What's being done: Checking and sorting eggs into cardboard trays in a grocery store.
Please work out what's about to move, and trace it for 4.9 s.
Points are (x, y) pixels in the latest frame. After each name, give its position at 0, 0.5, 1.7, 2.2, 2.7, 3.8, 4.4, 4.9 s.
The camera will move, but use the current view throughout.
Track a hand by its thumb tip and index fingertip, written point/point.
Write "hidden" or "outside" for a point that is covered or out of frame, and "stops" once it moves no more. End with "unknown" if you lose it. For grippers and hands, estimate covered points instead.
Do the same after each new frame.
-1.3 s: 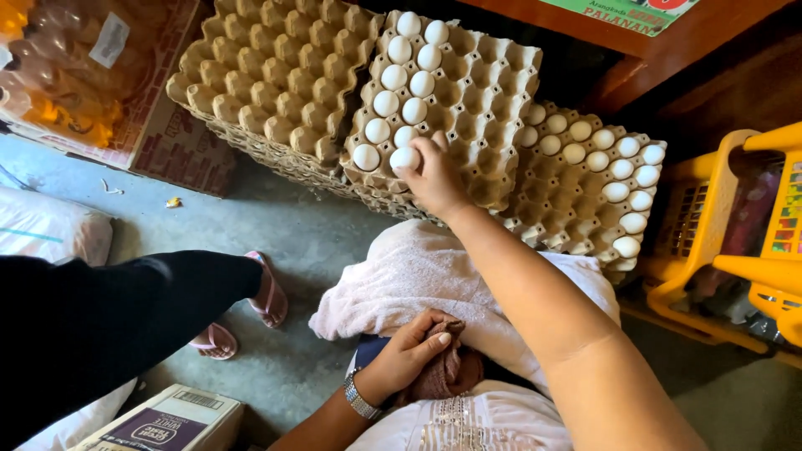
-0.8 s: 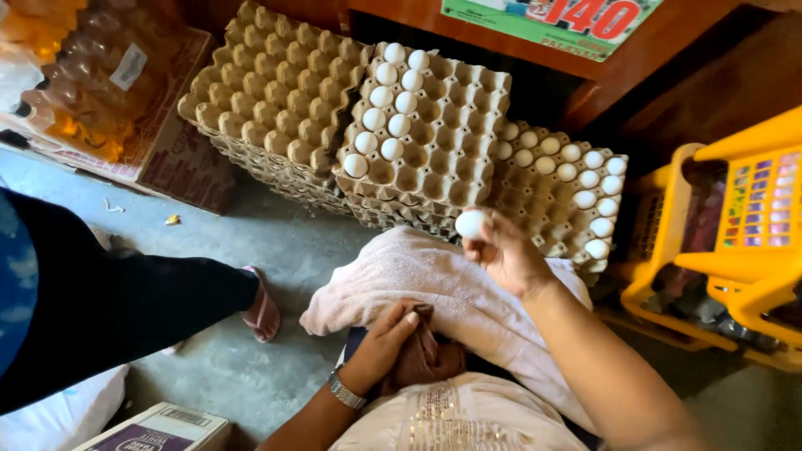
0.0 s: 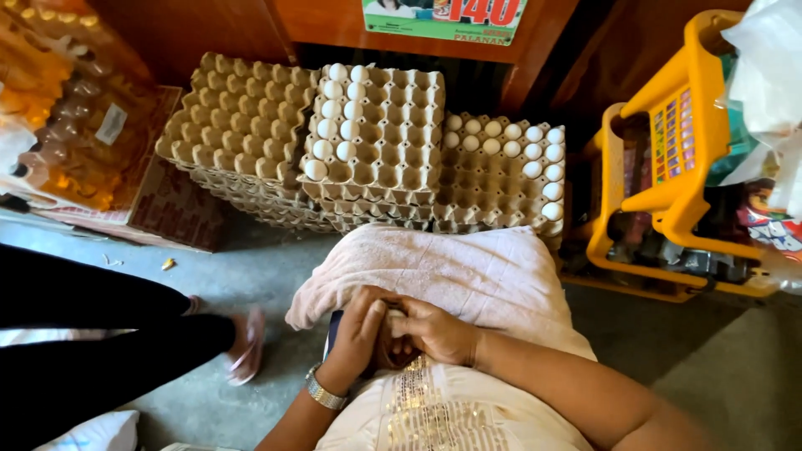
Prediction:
white egg: (396, 321) (412, 297) (430, 263) (528, 193) (532, 196) hidden (545, 203) (545, 203)
white egg: (345, 150) (345, 150) (345, 150) (345, 150) (345, 150) (345, 150) (346, 146) (357, 135)
brown wiping cloth: (392, 347) (400, 340) (404, 338) (395, 326) (390, 324) (392, 318) stops
left hand: (380, 304)/(394, 296) (399, 309)/(399, 281) (393, 315)/(395, 313) (384, 304)/(387, 301) (383, 300)/(386, 293) (384, 295)/(387, 290) (383, 298)/(388, 288) (386, 297)/(392, 293)
right hand: (390, 322)/(376, 317) (422, 282)/(402, 292) (437, 263)/(427, 250) (525, 205)/(524, 186) (537, 204)/(529, 187) (482, 170)/(478, 156) (366, 163)/(362, 142) (370, 152)/(374, 139)

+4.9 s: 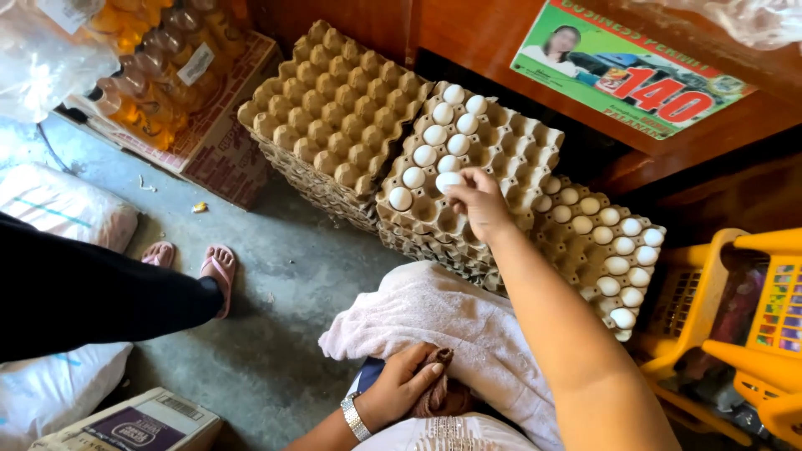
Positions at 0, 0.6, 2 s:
white egg: (450, 183) (548, 369) (526, 428)
brown wiping cloth: (441, 391) (468, 410) (478, 429)
left hand: (437, 369)/(443, 363) (465, 379)/(476, 370) (484, 395)/(499, 374)
right hand: (448, 192)/(454, 177) (531, 351)/(518, 323) (497, 386)/(487, 361)

